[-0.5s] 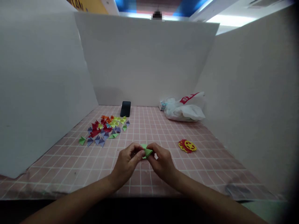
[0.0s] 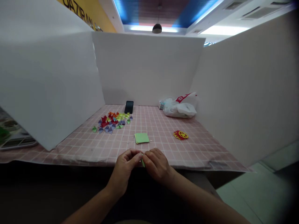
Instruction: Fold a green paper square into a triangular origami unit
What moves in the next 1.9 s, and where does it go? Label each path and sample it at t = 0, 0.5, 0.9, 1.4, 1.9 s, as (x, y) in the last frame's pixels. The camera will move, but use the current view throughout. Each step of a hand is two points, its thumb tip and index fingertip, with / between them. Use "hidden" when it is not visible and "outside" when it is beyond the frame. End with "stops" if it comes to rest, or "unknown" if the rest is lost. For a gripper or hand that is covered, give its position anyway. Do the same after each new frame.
folded green paper: (143, 162) (139, 187) (134, 190) (132, 196) (130, 189)
left hand: (142, 154)/(143, 154) (136, 180)/(136, 181) (131, 184)/(130, 189) (131, 189)/(130, 195) (127, 188)/(126, 190)
right hand: (144, 161)/(141, 161) (142, 180)/(138, 183) (138, 186)/(136, 183) (134, 190)/(136, 195) (132, 196)/(134, 197)

